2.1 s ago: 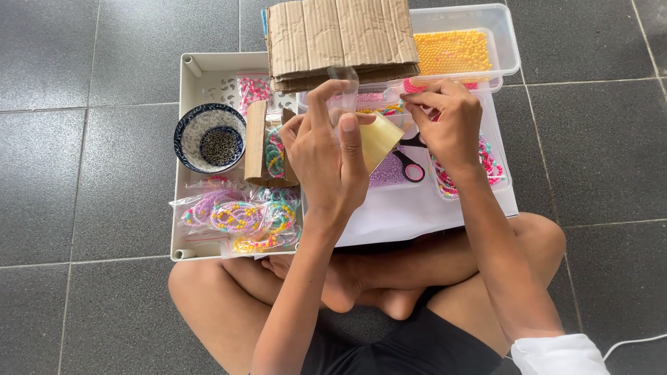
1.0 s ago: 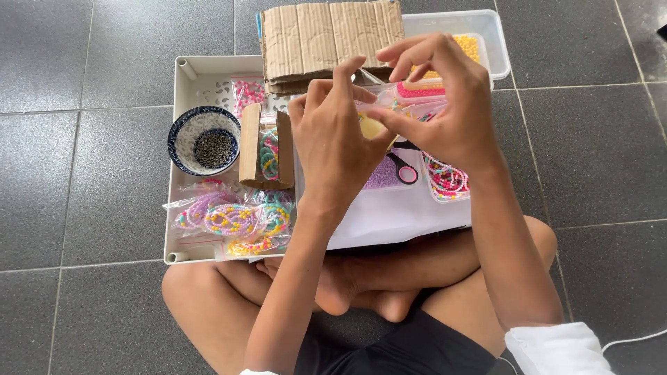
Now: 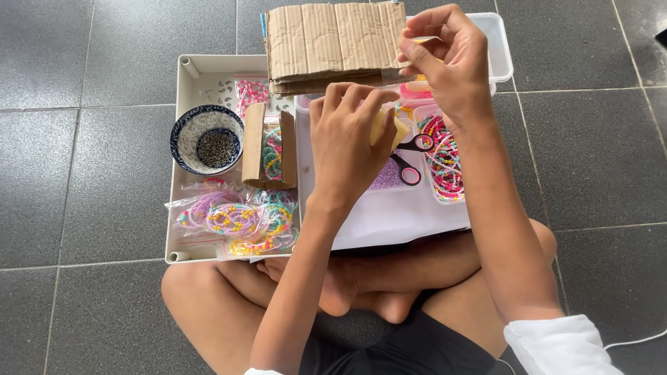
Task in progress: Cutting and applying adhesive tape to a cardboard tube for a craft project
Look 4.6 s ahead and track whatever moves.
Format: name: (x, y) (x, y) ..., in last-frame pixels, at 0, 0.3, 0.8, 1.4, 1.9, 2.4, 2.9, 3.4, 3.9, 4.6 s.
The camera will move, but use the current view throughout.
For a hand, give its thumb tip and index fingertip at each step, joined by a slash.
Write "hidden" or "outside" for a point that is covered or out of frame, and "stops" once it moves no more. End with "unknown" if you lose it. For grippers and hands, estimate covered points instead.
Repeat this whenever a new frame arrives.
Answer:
roll of clear adhesive tape: (384, 127) (382, 130) (380, 130) (379, 133) (379, 135) (371, 143) (388, 152) (377, 149) stops
strip of clear tape: (411, 56) (404, 59) (399, 63) (397, 68) (399, 83) (399, 83) (399, 83) (399, 83) hidden hidden
left hand: (390, 113)/(394, 96) (392, 114)/(390, 109) (391, 120)/(386, 112) (390, 120)/(384, 113) (385, 123)/(385, 114) (348, 114)/(356, 107) (355, 130)/(361, 122) (354, 146)/(346, 128) (352, 153)/(344, 133) (344, 156)/(344, 132)
right hand: (400, 47)/(412, 28) (397, 68)/(406, 41) (387, 62)/(402, 42) (388, 67)/(413, 14) (405, 58)/(431, 32) (353, 185)/(393, 109) (361, 183)/(398, 103) (358, 183)/(401, 111) (358, 182)/(395, 113) (355, 180)/(408, 115)

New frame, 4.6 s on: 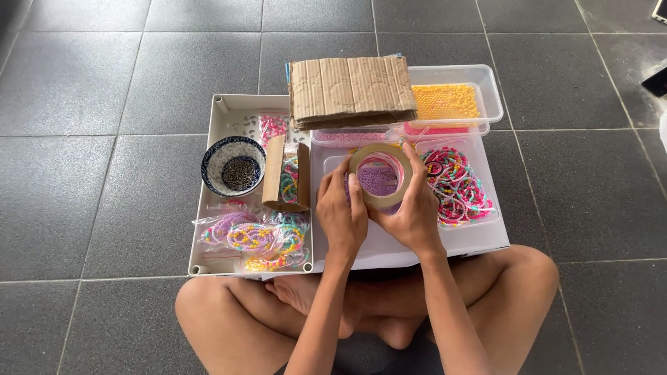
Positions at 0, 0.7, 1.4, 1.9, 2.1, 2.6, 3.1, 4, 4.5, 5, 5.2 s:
roll of clear adhesive tape: (379, 176) (366, 177) (366, 174) (367, 171) (368, 168) (365, 172) (366, 172) (366, 169) (375, 172) (372, 170) (364, 168)
folded cardboard tube: (286, 175) (286, 175) (286, 175) (286, 175) (286, 175) (286, 175) (292, 176) (296, 179) (369, 154) (371, 153) (377, 157)
left hand: (351, 179)/(350, 159) (351, 181)/(333, 157) (363, 190)/(335, 158) (363, 191)/(334, 158) (366, 191)/(333, 159) (320, 177)/(296, 157) (322, 198)/(290, 156) (290, 223)/(288, 163) (362, 183)/(351, 138) (357, 178)/(360, 142) (359, 180)/(363, 146)
right hand: (360, 201)/(406, 145) (359, 210)/(400, 148) (360, 211)/(397, 151) (359, 203)/(403, 148) (359, 194)/(403, 148) (350, 207)/(397, 153) (349, 209)/(397, 154) (349, 206)/(397, 150) (381, 206)/(396, 145) (376, 168)/(394, 139) (364, 165)/(396, 138)

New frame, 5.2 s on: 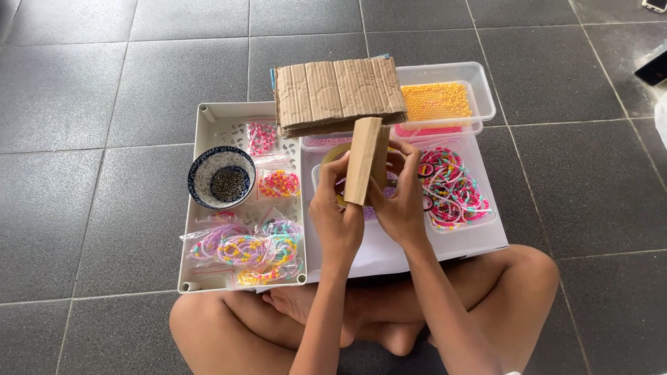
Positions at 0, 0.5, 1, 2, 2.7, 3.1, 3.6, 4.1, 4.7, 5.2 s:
folded cardboard tube: (367, 161) (361, 160) (362, 161) (356, 157) (352, 159) (357, 156) (354, 157) (353, 154) (342, 153) (353, 151)
left hand: (350, 187)/(352, 151) (350, 171)/(348, 148) (355, 168)/(350, 154) (343, 176)/(349, 148) (352, 171)/(350, 156) (349, 179)/(352, 149) (342, 184)/(345, 144) (343, 178)/(343, 147) (347, 153)/(349, 155) (370, 154)/(335, 126)
right hand: (354, 171)/(387, 141) (358, 171)/(392, 131) (367, 167)/(392, 135) (356, 167)/(377, 127) (370, 166)/(374, 130) (359, 166)/(369, 130) (355, 167)/(373, 127) (345, 166)/(370, 128) (336, 180)/(350, 136) (353, 164)/(368, 138)

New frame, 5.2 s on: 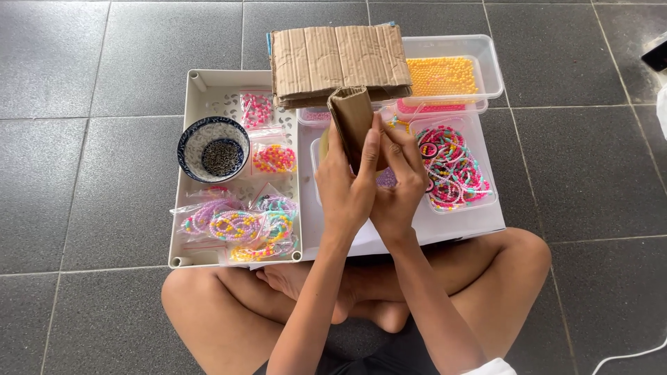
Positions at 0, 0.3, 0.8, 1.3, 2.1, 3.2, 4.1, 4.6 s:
folded cardboard tube: (356, 131) (359, 130) (361, 119) (348, 138) (324, 135) (344, 139) (336, 146) (345, 134)
left hand: (375, 134)/(338, 104) (365, 129)/(334, 106) (341, 133)/(333, 97) (356, 129)/(329, 89) (307, 106)/(297, 104) (359, 137)/(343, 110) (378, 136)/(331, 129) (367, 133)/(341, 121)
right hand: (356, 145)/(373, 118) (352, 155)/(369, 114) (359, 146)/(372, 107) (359, 174)/(363, 136) (340, 180)/(341, 148) (370, 143)/(369, 137) (350, 157)/(360, 144) (379, 143)/(373, 116)

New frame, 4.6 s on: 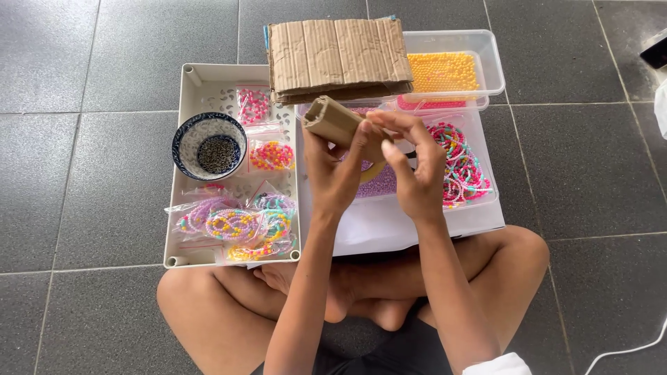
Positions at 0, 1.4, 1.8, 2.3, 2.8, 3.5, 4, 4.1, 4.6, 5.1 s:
strip of clear tape: hidden (396, 90) (395, 89) (401, 85) (418, 94) (418, 98) (386, 112) (383, 115) (392, 112) (396, 111)
folded cardboard tube: (347, 129) (360, 135) (368, 111) (362, 112) (367, 113) (365, 114) (338, 125) (335, 131) (340, 142) (347, 145)
left hand: (370, 128)/(342, 116) (383, 128)/(351, 121) (381, 99)/(357, 72) (373, 95)/(351, 76) (380, 99)/(352, 74) (386, 103)/(353, 69) (363, 119)/(328, 79) (358, 115)/(321, 86) (375, 120)/(338, 96) (382, 128)/(347, 99)
right hand: (382, 139)/(375, 111) (395, 84)/(396, 82) (395, 87)/(397, 84) (402, 82)/(402, 75) (430, 76)/(438, 64) (453, 77)/(442, 74) (420, 118)/(401, 102) (420, 123)/(398, 100) (414, 111)/(418, 101) (418, 103)/(425, 91)

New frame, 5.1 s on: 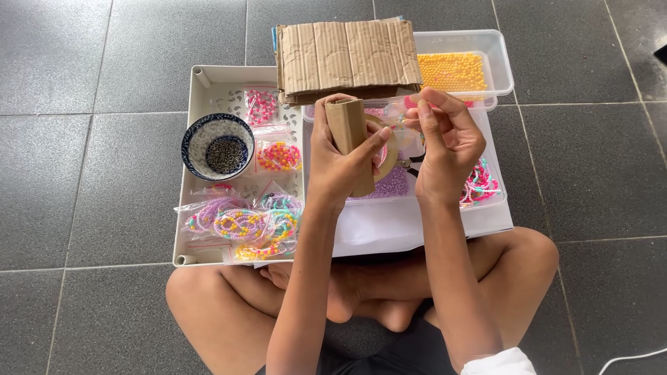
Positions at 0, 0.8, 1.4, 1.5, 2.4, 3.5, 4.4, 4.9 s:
strip of clear tape: (400, 112) (415, 107) (440, 96) (434, 93) (406, 109) (391, 120) (391, 123) (390, 103)
folded cardboard tube: (350, 147) (356, 156) (350, 156) (345, 159) (340, 166) (359, 169) (352, 162) (341, 147)
left hand: (385, 130)/(351, 100) (392, 144)/(360, 109) (376, 128)/(363, 124) (371, 126)/(363, 137) (351, 171)/(344, 143) (381, 152)/(367, 143) (367, 146)/(338, 118) (352, 119)/(334, 97)
right hand: (423, 105)/(429, 92) (436, 102)/(438, 84) (429, 102)/(458, 77) (425, 106)/(454, 80) (407, 126)/(427, 103) (390, 137)/(403, 116) (382, 135)/(404, 109) (385, 107)/(408, 83)

